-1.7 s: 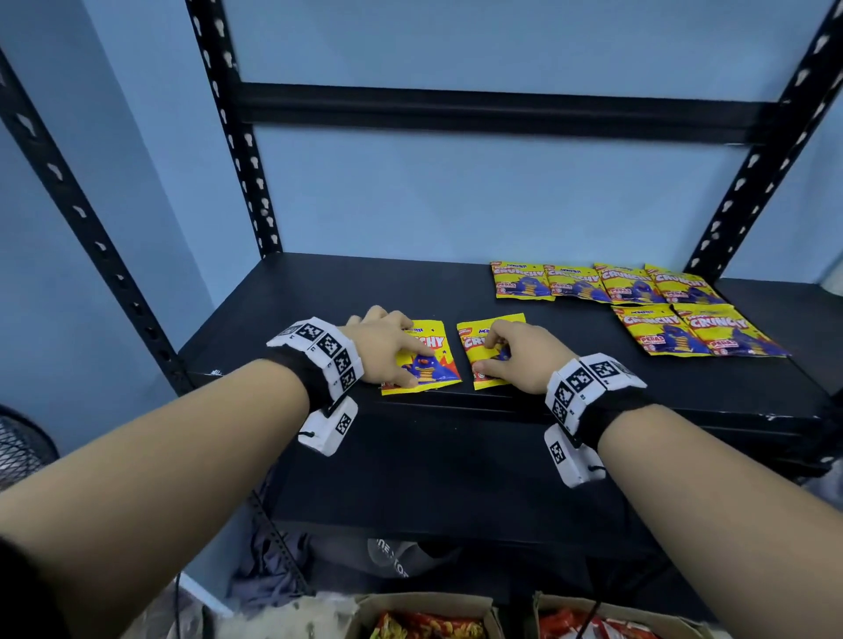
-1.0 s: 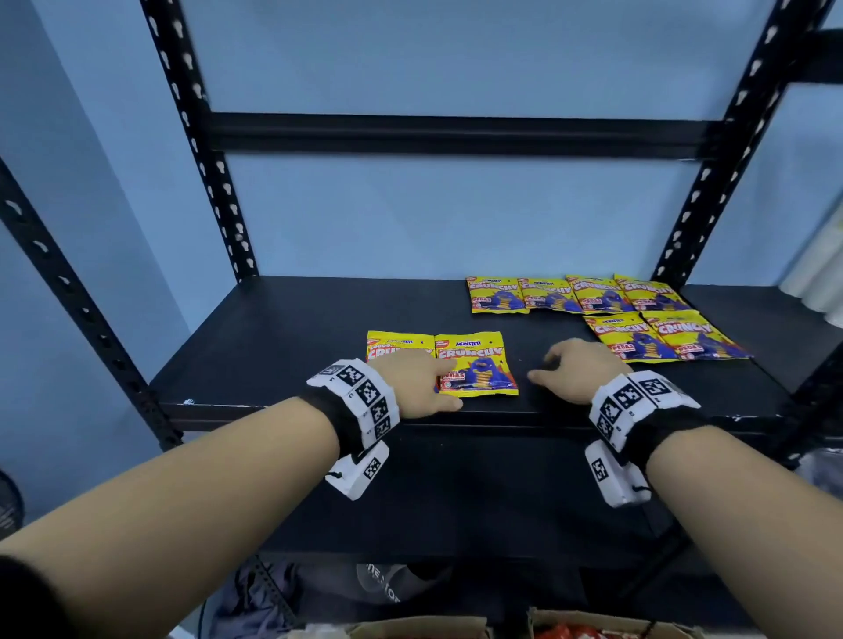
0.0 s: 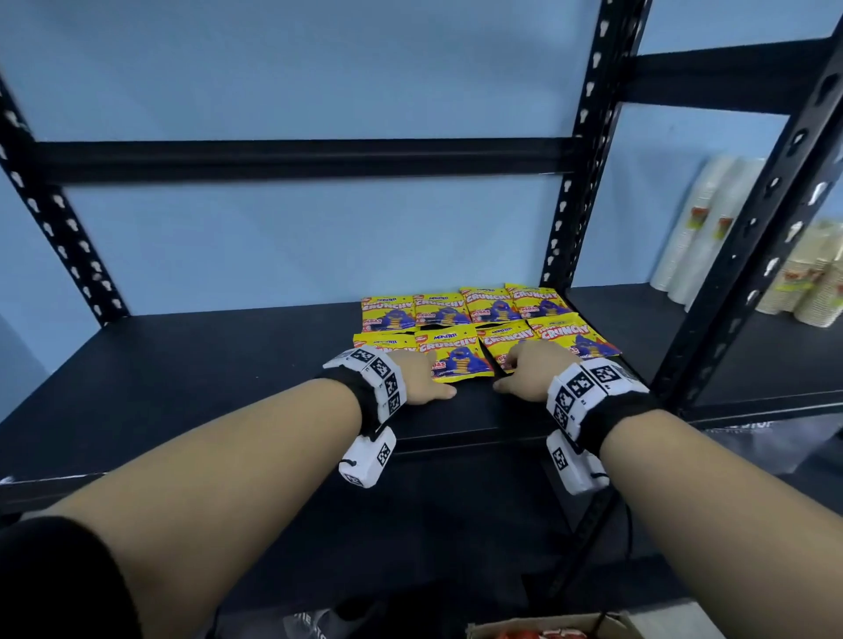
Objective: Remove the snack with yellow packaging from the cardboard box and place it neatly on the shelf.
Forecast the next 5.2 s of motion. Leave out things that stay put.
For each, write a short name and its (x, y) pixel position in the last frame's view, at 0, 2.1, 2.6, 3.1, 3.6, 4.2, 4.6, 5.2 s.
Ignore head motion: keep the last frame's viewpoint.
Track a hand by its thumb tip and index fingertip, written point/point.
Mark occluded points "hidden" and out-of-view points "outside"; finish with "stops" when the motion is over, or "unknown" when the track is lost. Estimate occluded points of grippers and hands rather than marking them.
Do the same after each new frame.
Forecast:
yellow Crunchy snack packet: hidden hidden hidden outside outside (133, 536) (177, 437) (241, 410)
yellow Crunchy snack packet: hidden outside outside outside outside (232, 515) (260, 437) (300, 421)
left hand: (455, 387)/(431, 348) outside unknown
right hand: (493, 384)/(513, 371) outside unknown

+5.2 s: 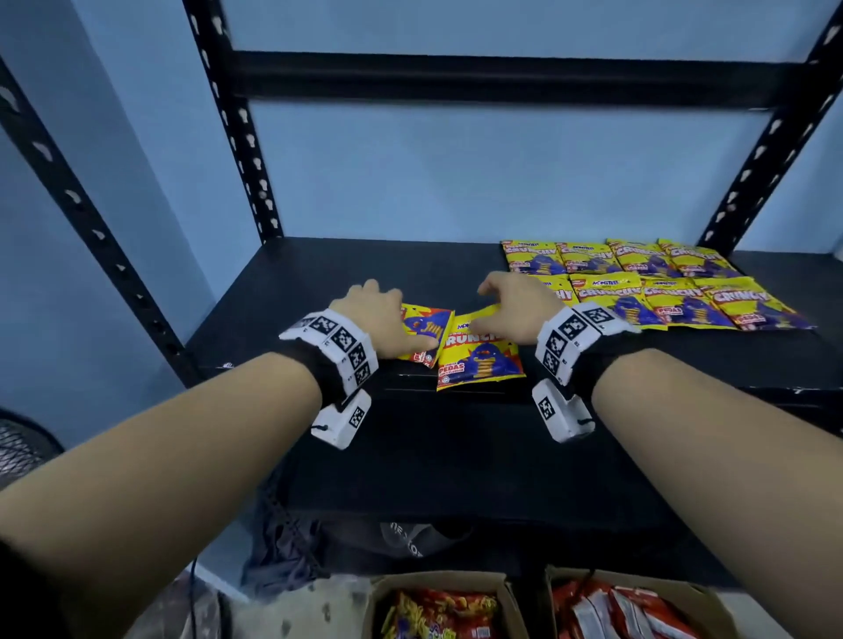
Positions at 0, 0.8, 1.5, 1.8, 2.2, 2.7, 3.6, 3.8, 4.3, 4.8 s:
yellow Crunchy snack packet: (421, 332) (380, 341) (385, 343) (398, 332) (483, 262) (535, 251) stops
yellow Crunchy snack packet: (477, 350) (451, 341) (450, 338) (462, 326) (555, 263) (593, 249) (582, 251) (596, 246) (597, 256) (597, 256)
left hand: (438, 341)/(394, 309) (369, 364)/(370, 321) (386, 359)/(345, 347) (396, 348)/(379, 345) (488, 271)/(473, 274) (546, 259)/(528, 250) (550, 254)/(525, 237) (518, 283)/(496, 264) (391, 442)/(373, 441) (383, 623)/(372, 616)
right hand: (470, 329)/(480, 298) (442, 364)/(450, 330) (441, 356)/(486, 335) (461, 333)/(476, 322) (570, 278)/(580, 273) (610, 253)/(632, 243) (578, 237)/(607, 239) (547, 263)/(567, 254) (409, 421)/(436, 422) (447, 592)/(460, 592)

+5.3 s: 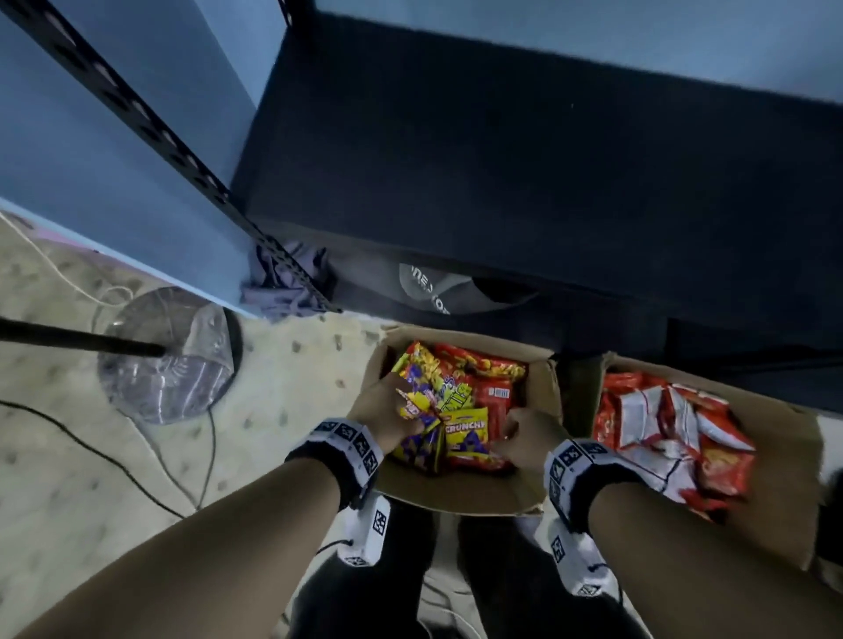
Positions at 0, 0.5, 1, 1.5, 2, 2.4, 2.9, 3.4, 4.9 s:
yellow Crunchy snack packet: hidden (415, 379) (424, 406) (441, 371) (509, 303) hidden hidden hidden hidden
yellow Crunchy snack packet: (465, 432) (463, 431) (471, 426) (512, 406) (742, 290) hidden hidden hidden hidden
left hand: (419, 424)/(410, 393) (418, 395)/(404, 360) (425, 396)/(424, 392) (436, 388)/(429, 393) (503, 245)/(444, 237) unknown
right hand: (488, 448)/(502, 438) (471, 415)/(481, 398) (466, 417)/(480, 423) (518, 409)/(526, 401) (726, 263)/(753, 276) unknown

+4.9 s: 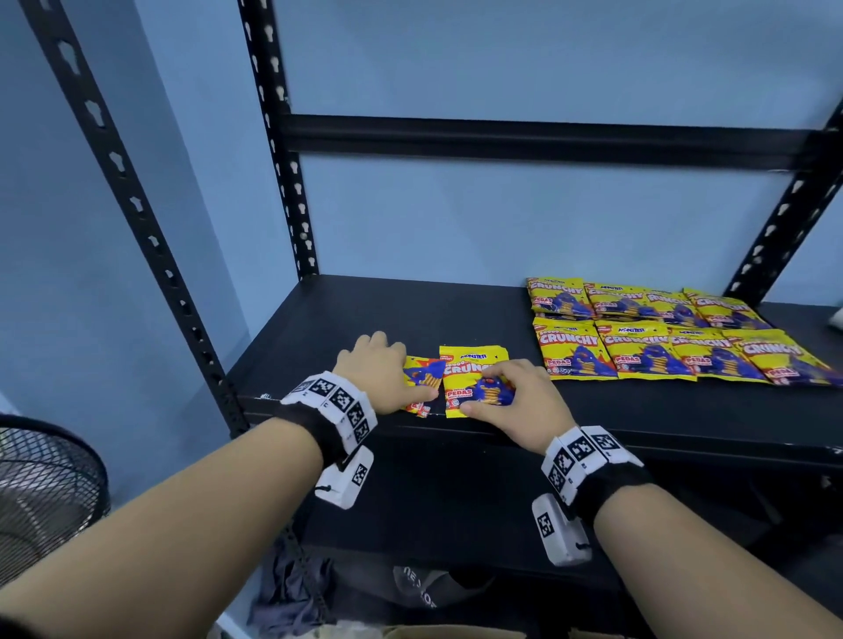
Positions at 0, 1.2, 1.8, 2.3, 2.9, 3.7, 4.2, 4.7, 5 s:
yellow Crunchy snack packet: (421, 383) (415, 378) (495, 337) (574, 343) (570, 348) stops
yellow Crunchy snack packet: (476, 379) (477, 372) (551, 346) (645, 342) (624, 346) (623, 336) (635, 345) stops
left hand: (437, 389)/(402, 359) (409, 390)/(374, 348) (489, 344)/(478, 323) (575, 337)/(542, 305) (596, 367)/(557, 314) (561, 377)/(535, 334) (409, 504)/(385, 480) outside outside
right hand: (463, 403)/(481, 372) (468, 388)/(504, 378) (573, 334)/(589, 310) (687, 335)/(695, 314) (644, 371)/(654, 344) (599, 353)/(611, 340) (423, 477)/(434, 479) (456, 633)/(465, 632) outside

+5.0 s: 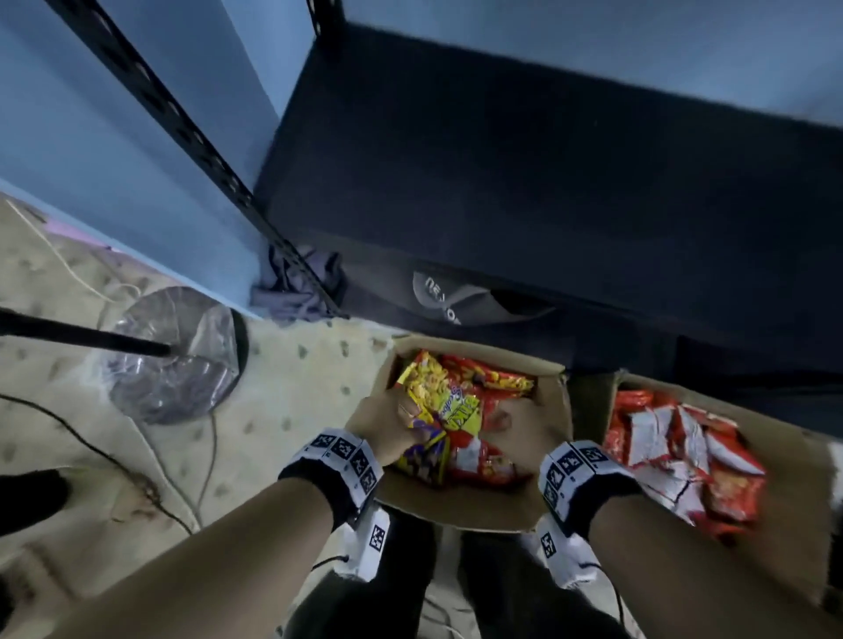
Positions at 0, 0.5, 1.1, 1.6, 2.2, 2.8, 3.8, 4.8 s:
yellow Crunchy snack packet: hidden (418, 438) (422, 431) (442, 438) (501, 356) hidden hidden hidden
yellow Crunchy snack packet: hidden (441, 440) (447, 439) (521, 398) outside hidden hidden hidden
left hand: (429, 429)/(415, 410) (415, 423)/(425, 422) (424, 441)/(420, 442) (445, 419)/(443, 415) (540, 262)/(512, 265) unknown
right hand: (469, 437)/(482, 431) (448, 428)/(448, 426) (449, 424)/(452, 426) (528, 394)/(545, 401) outside unknown

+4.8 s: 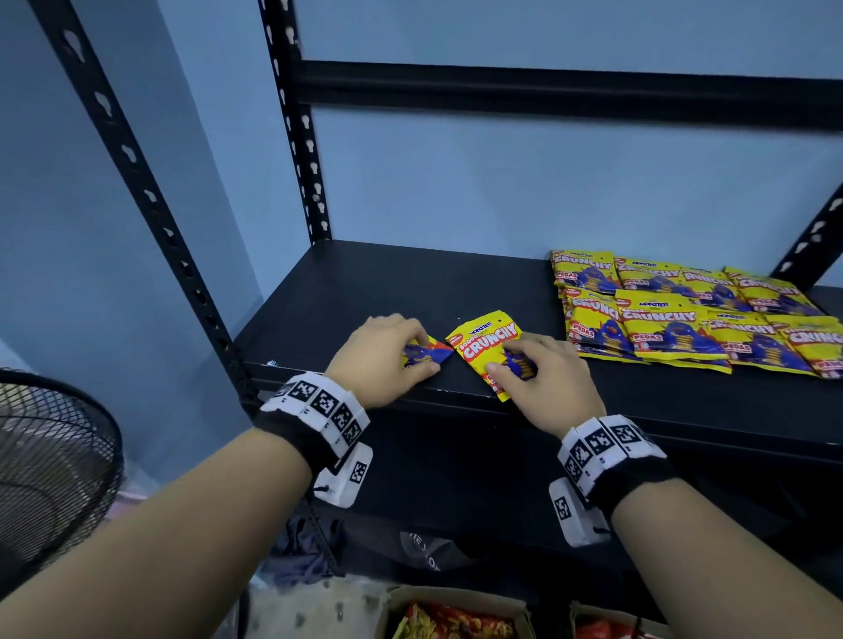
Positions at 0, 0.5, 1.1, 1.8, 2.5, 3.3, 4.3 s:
yellow Crunchy snack packet: (425, 350) (421, 350) (415, 351) (468, 315) (714, 262) (735, 286) (730, 288)
yellow Crunchy snack packet: (493, 350) (494, 349) (486, 348) (529, 321) (802, 286) (785, 282) (772, 283)
left hand: (437, 361)/(424, 348) (427, 368)/(429, 351) (415, 362)/(378, 324) (456, 326)/(441, 301) (717, 280)/(679, 245) (726, 300)/(713, 267) (705, 311)/(695, 282)
right hand: (491, 364)/(503, 342) (482, 363)/(500, 343) (473, 356)/(529, 337) (534, 317)/(542, 302) (823, 273)/outside (758, 309)/(803, 289) (748, 301)/(779, 286)

